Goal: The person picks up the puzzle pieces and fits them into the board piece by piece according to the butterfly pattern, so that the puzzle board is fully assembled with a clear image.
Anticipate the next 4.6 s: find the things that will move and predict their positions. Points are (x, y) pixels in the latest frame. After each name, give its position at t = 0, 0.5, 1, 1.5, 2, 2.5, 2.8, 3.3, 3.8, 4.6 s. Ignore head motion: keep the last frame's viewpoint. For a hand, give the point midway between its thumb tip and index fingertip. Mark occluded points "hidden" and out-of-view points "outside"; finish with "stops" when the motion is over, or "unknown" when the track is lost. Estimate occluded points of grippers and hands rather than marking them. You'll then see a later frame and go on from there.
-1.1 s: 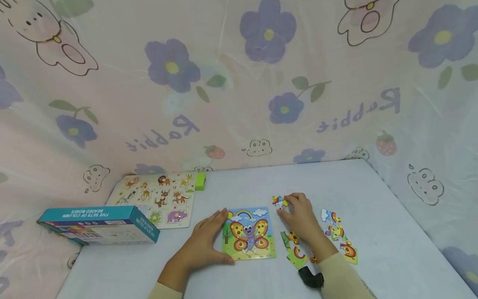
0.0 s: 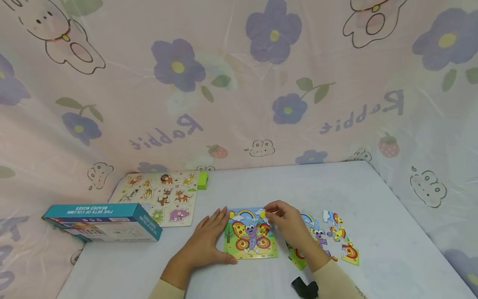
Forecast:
puzzle piece with yellow sun: (263, 215) (252, 219) (242, 217) (233, 216) stops
right hand: (268, 212) (261, 226) (251, 237) (238, 234) (244, 224) (286, 204) (318, 194) (312, 208) (305, 220) (307, 213)

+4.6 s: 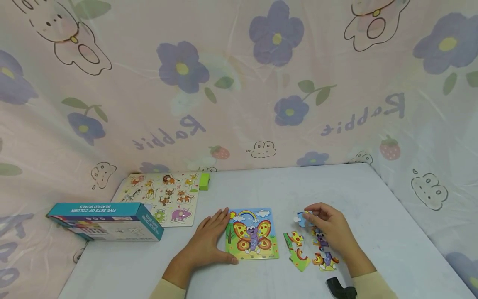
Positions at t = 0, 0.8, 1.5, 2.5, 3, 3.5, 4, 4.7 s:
blue puzzle piece with rainbow: (302, 219) (275, 221) (250, 218) stops
right hand: (308, 214) (282, 220) (257, 215) (247, 234) (246, 229) (278, 210) (331, 197) (342, 203)

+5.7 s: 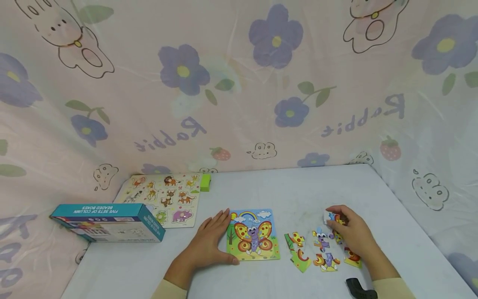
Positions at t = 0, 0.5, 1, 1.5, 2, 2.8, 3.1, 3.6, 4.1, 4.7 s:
puzzle piece with cloud and wing tip: (332, 218) (327, 214) (303, 222) (280, 222) (266, 219) stops
right hand: (330, 216) (330, 209) (307, 217) (286, 217) (274, 214) (268, 219) (264, 234) (264, 236) (268, 226) (315, 206)

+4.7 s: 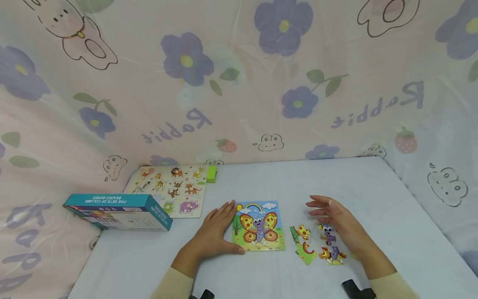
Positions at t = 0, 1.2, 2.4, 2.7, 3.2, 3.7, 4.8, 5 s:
puzzle piece with tree and yellow wing: (300, 233) (303, 231) (271, 229) (260, 230) (244, 225) (242, 224) stops
right hand: (322, 201) (309, 230) (280, 228) (269, 230) (255, 225) (252, 223) (247, 239) (246, 235)

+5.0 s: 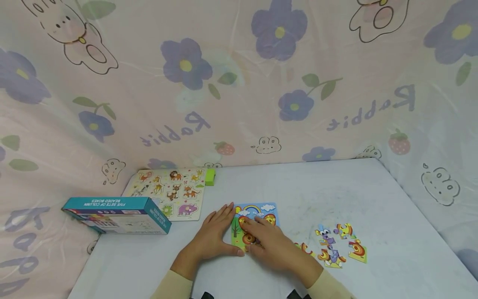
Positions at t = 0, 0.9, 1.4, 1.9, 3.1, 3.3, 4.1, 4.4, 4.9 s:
green corner puzzle piece with orange arc: (305, 248) (305, 248) (305, 248) (305, 253) (308, 248) (306, 248) (304, 243) (300, 246) (273, 244)
right hand: (245, 236) (302, 213) (306, 228) (301, 259) (304, 250) (303, 250) (303, 247) (299, 245) (276, 243)

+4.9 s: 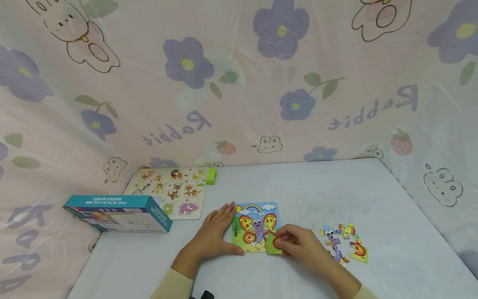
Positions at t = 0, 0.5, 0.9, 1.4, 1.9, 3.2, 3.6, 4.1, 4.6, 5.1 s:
green corner puzzle piece with orange arc: (273, 243) (255, 239) (244, 237) (242, 239) stops
right hand: (277, 242) (260, 237) (249, 236) (248, 239) (249, 247) (246, 244) (254, 232) (295, 221) (349, 210) (367, 208)

